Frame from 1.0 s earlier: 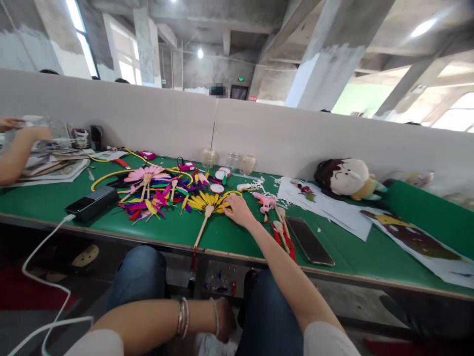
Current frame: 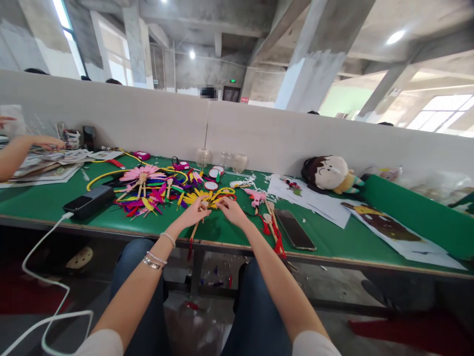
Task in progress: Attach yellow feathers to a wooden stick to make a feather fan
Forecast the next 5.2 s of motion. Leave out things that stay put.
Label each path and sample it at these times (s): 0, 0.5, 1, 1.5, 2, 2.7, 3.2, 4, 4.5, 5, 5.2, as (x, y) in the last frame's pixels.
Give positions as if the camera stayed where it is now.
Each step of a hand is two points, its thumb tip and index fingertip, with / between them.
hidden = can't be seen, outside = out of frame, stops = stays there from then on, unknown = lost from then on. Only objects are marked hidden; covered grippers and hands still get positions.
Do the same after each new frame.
left hand: (211, 211)/(209, 198) (216, 211)/(210, 221) (218, 214)/(213, 222) (212, 204)/(211, 195) (219, 213)/(219, 200) (213, 205)/(212, 207) (211, 214)/(209, 218) (215, 222)/(214, 220) (217, 232)/(217, 206) (214, 221)/(209, 203) (212, 216)/(210, 198)
right hand: (217, 205)/(218, 207) (225, 195)/(227, 201) unknown

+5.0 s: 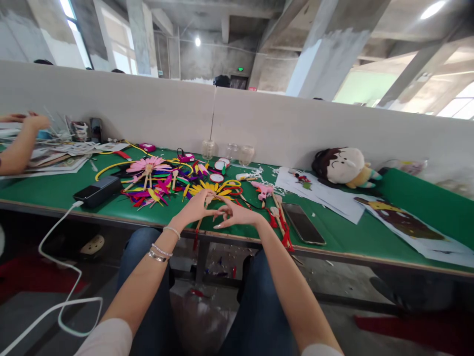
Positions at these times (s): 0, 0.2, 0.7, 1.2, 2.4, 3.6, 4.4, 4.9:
yellow feather fan: (210, 194) (209, 194) (209, 197) (209, 198) (173, 166) (148, 170) stops
left hand: (220, 212)/(215, 194) (218, 207)/(216, 189) (210, 198)/(210, 187) (208, 212)/(200, 213) (175, 176)/(170, 180) (152, 178)/(147, 173) (227, 220)/(228, 212) (229, 210)/(227, 215)
right hand: (219, 226)/(214, 195) (220, 216)/(218, 193) (227, 201)/(228, 199) (212, 209)/(215, 205) (231, 219)/(224, 220) (228, 204)/(232, 212) (224, 208)/(224, 207) (227, 203)/(225, 204)

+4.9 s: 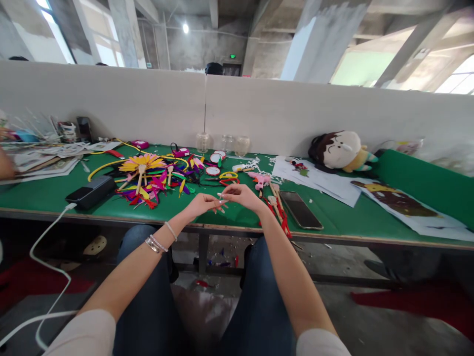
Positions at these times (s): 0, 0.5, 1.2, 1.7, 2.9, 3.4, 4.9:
left hand: (226, 202)/(224, 207) (229, 219)/(229, 221) (230, 224)/(236, 225) (230, 227)/(237, 228) (225, 217)/(230, 216) (217, 203)/(218, 208) (215, 206)/(210, 185)
right hand: (223, 195)/(222, 196) (228, 182)/(223, 192) (228, 184)/(235, 200) (225, 187)/(225, 201) (238, 179)/(237, 176) (228, 190)/(225, 188) (221, 187)/(213, 188)

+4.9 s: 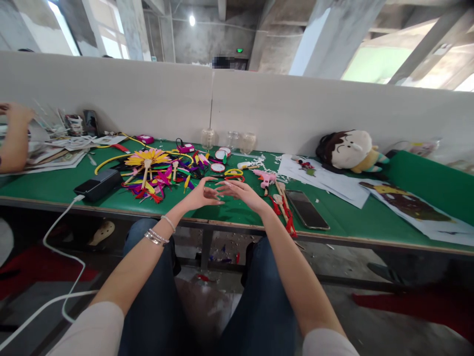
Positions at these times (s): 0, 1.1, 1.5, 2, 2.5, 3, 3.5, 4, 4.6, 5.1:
left hand: (220, 203)/(215, 181) (217, 188)/(214, 192) (219, 191)/(216, 194) (207, 178)/(207, 186) (201, 179)/(199, 186) (215, 195)/(214, 187) (223, 205)/(219, 191) (240, 236)/(246, 212) (233, 204)/(229, 195) (233, 208)/(228, 215)
right hand: (228, 184)/(219, 184) (243, 169)/(229, 178) (216, 207)/(214, 188) (220, 195)/(219, 199) (222, 194)/(225, 203) (225, 209)/(225, 219) (227, 204)/(223, 203) (256, 170)/(237, 179) (243, 176)/(233, 191) (239, 180)/(230, 195)

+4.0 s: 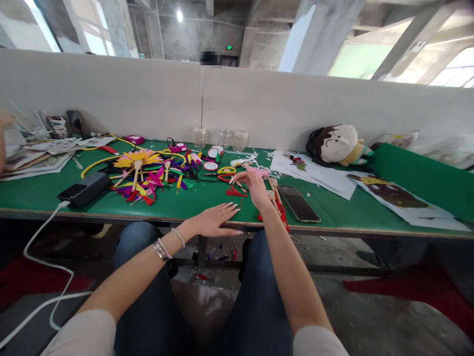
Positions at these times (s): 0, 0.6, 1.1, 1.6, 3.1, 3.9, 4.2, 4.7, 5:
left hand: (235, 234)/(240, 210) (227, 203)/(222, 193) (226, 207)/(222, 213) (212, 272)/(210, 271) (214, 195)/(212, 183) (213, 196)/(212, 190) stops
right hand: (247, 167)/(230, 177) (235, 174)/(226, 189) (231, 178)/(223, 194) (274, 185)/(277, 184) unknown

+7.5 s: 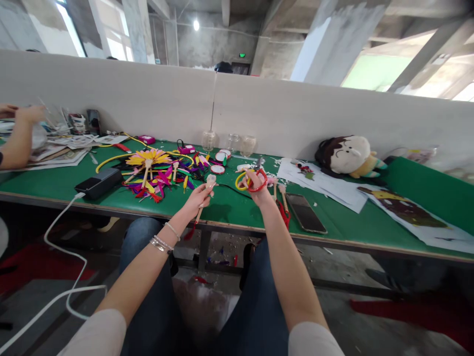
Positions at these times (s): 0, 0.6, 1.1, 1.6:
red and yellow scissors: (253, 178) (239, 187) (229, 187) (228, 187)
right hand: (245, 171)/(246, 181) (226, 187)/(231, 179) (226, 191)/(231, 183) (223, 191)/(231, 183)

